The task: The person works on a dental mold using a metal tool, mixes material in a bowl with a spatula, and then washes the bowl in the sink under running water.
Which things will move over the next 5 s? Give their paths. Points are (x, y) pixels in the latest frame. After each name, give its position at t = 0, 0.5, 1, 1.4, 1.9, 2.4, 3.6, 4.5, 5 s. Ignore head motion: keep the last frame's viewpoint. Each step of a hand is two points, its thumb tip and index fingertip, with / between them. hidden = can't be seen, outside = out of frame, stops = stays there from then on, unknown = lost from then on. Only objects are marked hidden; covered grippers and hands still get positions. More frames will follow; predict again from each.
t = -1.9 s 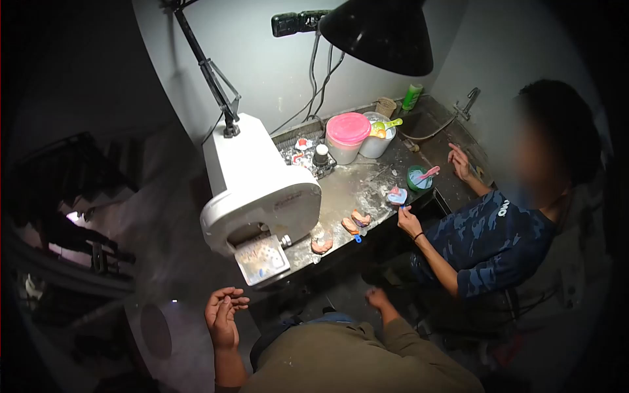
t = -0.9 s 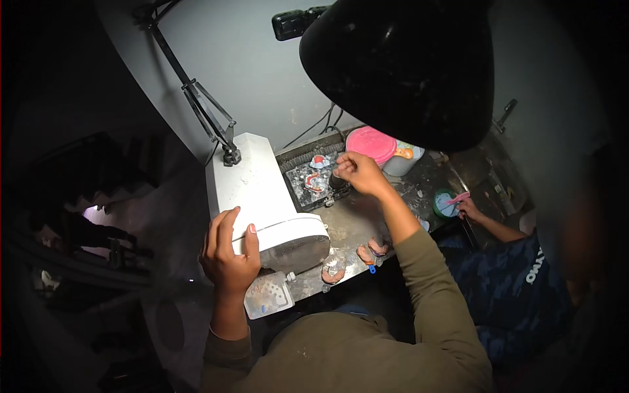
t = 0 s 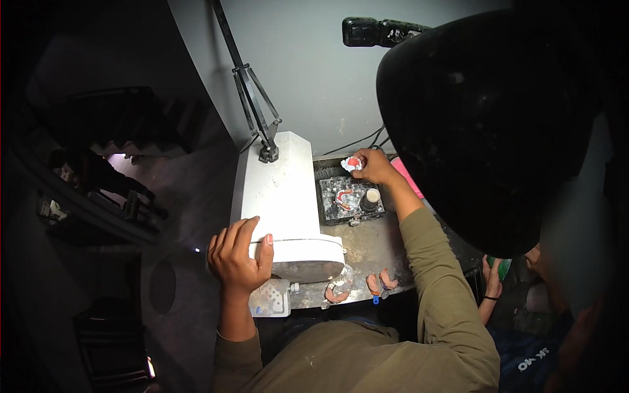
small white and pink dental mold: (352, 163) (376, 185) (390, 194) (389, 196) (385, 195) (388, 205) (389, 214) (385, 233) (386, 231)
right hand: (355, 174)/(355, 162) (378, 204)/(387, 181) (390, 209)/(399, 198) (389, 210)/(398, 194) (386, 210)/(396, 203) (402, 217)/(400, 198) (394, 226)/(406, 204) (391, 228)/(408, 222) (391, 230)/(407, 225)

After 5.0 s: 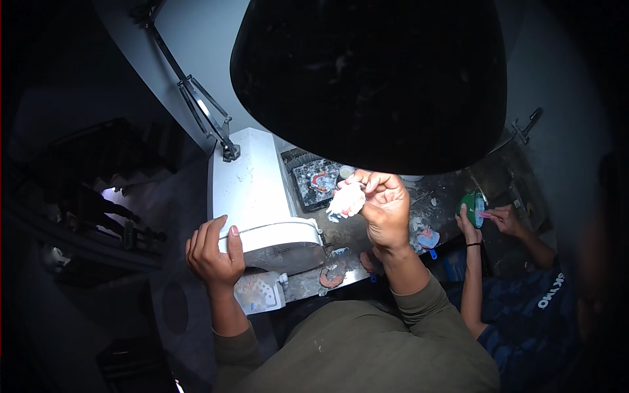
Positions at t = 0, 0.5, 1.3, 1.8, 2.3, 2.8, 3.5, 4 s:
small white and pink dental mold: (347, 200) (346, 193) (335, 203) (340, 208) (334, 215) (332, 217) (330, 215) (325, 140)
right hand: (351, 198)/(367, 189) (349, 198)/(365, 185) (343, 212)/(360, 199) (349, 210)/(366, 203) (346, 214)/(359, 213) (348, 215)/(364, 221) (341, 218)/(362, 216) (335, 142)/(337, 134)

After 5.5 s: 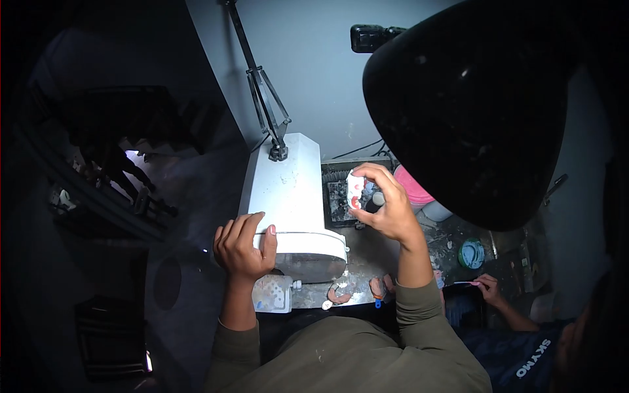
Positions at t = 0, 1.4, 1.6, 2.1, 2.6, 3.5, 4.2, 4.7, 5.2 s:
U-shaped white and pink dental mold: (355, 192) (366, 244) (366, 242) (365, 246) (355, 264) (328, 301) (312, 311) (302, 309) (312, 310)
thin metal dental tool: hidden hidden hidden hidden hidden (457, 270) (457, 270) (457, 270) (407, 247)
left hand: (270, 228)/(262, 217) (268, 227)/(263, 219) (271, 228)/(263, 218) (268, 227)/(263, 219) (270, 232)/(266, 217) (304, 294)/(333, 274) (286, 300)/(324, 291) (276, 302)/(312, 292) (283, 302)/(326, 292)
right hand: (359, 213)/(359, 181) (359, 276)/(371, 221) (360, 272)/(372, 219) (357, 275)/(372, 223) (347, 294)/(360, 242) (335, 317)/(352, 293) (434, 234)/(436, 235) (432, 227)/(432, 227) (429, 228)/(430, 226)

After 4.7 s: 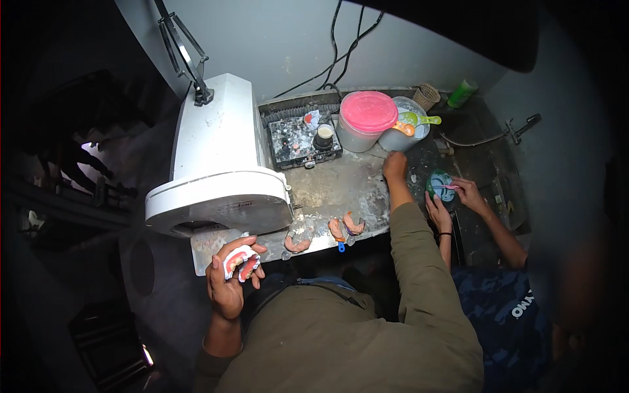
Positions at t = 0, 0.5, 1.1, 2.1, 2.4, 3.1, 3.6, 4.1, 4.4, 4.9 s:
U-shaped white and pink dental mold: (241, 262) (246, 261) (252, 261) (272, 230) (272, 232) (264, 246) (243, 242) (183, 247) (160, 256) (142, 264)
thin metal dental tool: (377, 156) (378, 156) hidden (351, 225) (341, 224) (340, 256) (318, 251) (235, 270) (199, 285) (175, 296)
left hand: (208, 257)/(251, 241) (208, 255)/(262, 237) (216, 262)/(271, 229) (297, 241)/(287, 208) (294, 243)/(284, 210) (283, 279)/(266, 214) (263, 278)/(247, 210) (191, 282)/(195, 216) (163, 291)/(172, 225) (144, 301)/(153, 235)
right hand: (392, 160)/(392, 160) (389, 162)/(390, 159) (393, 165)/(392, 162) (332, 231)/(340, 221) (329, 227)/(314, 229) (297, 254)/(299, 247) (272, 245)/(272, 239) (203, 254)/(197, 247) (173, 267)/(171, 261) (155, 274)/(151, 272)

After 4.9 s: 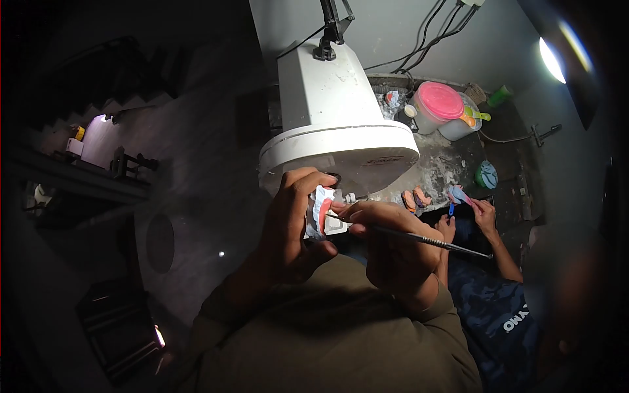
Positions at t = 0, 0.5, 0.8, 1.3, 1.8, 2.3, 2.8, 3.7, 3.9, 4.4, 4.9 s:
U-shaped white and pink dental mold: (320, 211) (273, 222) (268, 221) (276, 218) (267, 221) (298, 217) (357, 209) (457, 207) (540, 149) (398, 101) (395, 102)
thin metal dental tool: (411, 236) (389, 243) (386, 239) (412, 221) (350, 238) (408, 230) (418, 234) (418, 239) (462, 226) hidden hidden
left hand: (341, 259)/(327, 177) (320, 260)/(304, 180) (311, 257)/(300, 179) (250, 216)/(323, 193) (259, 216)/(321, 197) (266, 206)/(331, 207) (364, 227)/(357, 208) (377, 255)/(386, 188) (359, 226)/(367, 174) (346, 201)/(355, 185) (347, 198)/(353, 186)
right hand: (355, 220)/(357, 216) (334, 225)/(332, 221) (328, 224)/(327, 219) (371, 211)/(370, 197) (317, 227)/(306, 203) (409, 227)/(383, 201) (429, 231)/(397, 222) (395, 235)/(400, 219) (449, 207)/(452, 199) (390, 109)/(390, 105) (380, 107)/(379, 105)

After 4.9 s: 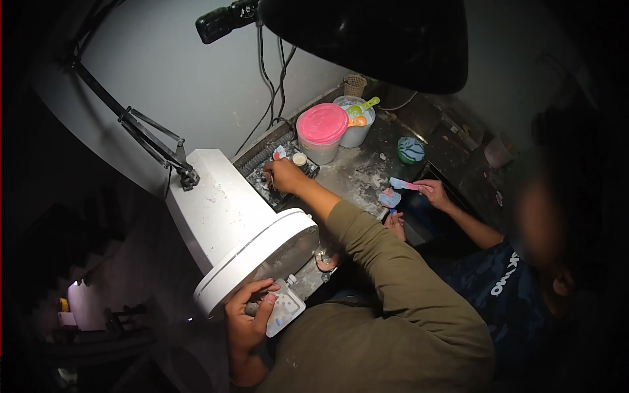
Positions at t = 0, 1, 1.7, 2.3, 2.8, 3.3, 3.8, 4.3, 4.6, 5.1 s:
left hand: (270, 297)/(271, 284) (227, 322)/(215, 297) (243, 285)/(218, 259) (240, 279)/(218, 260) stops
right hand: (271, 176)/(269, 174) (353, 285)/(353, 281) (369, 323)/(380, 321) (348, 303)/(361, 302) (362, 310)/(372, 310) (360, 310)/(370, 309) (359, 309)/(369, 309) (358, 306)/(369, 304) (354, 304)/(365, 304) (351, 272)/(349, 272)

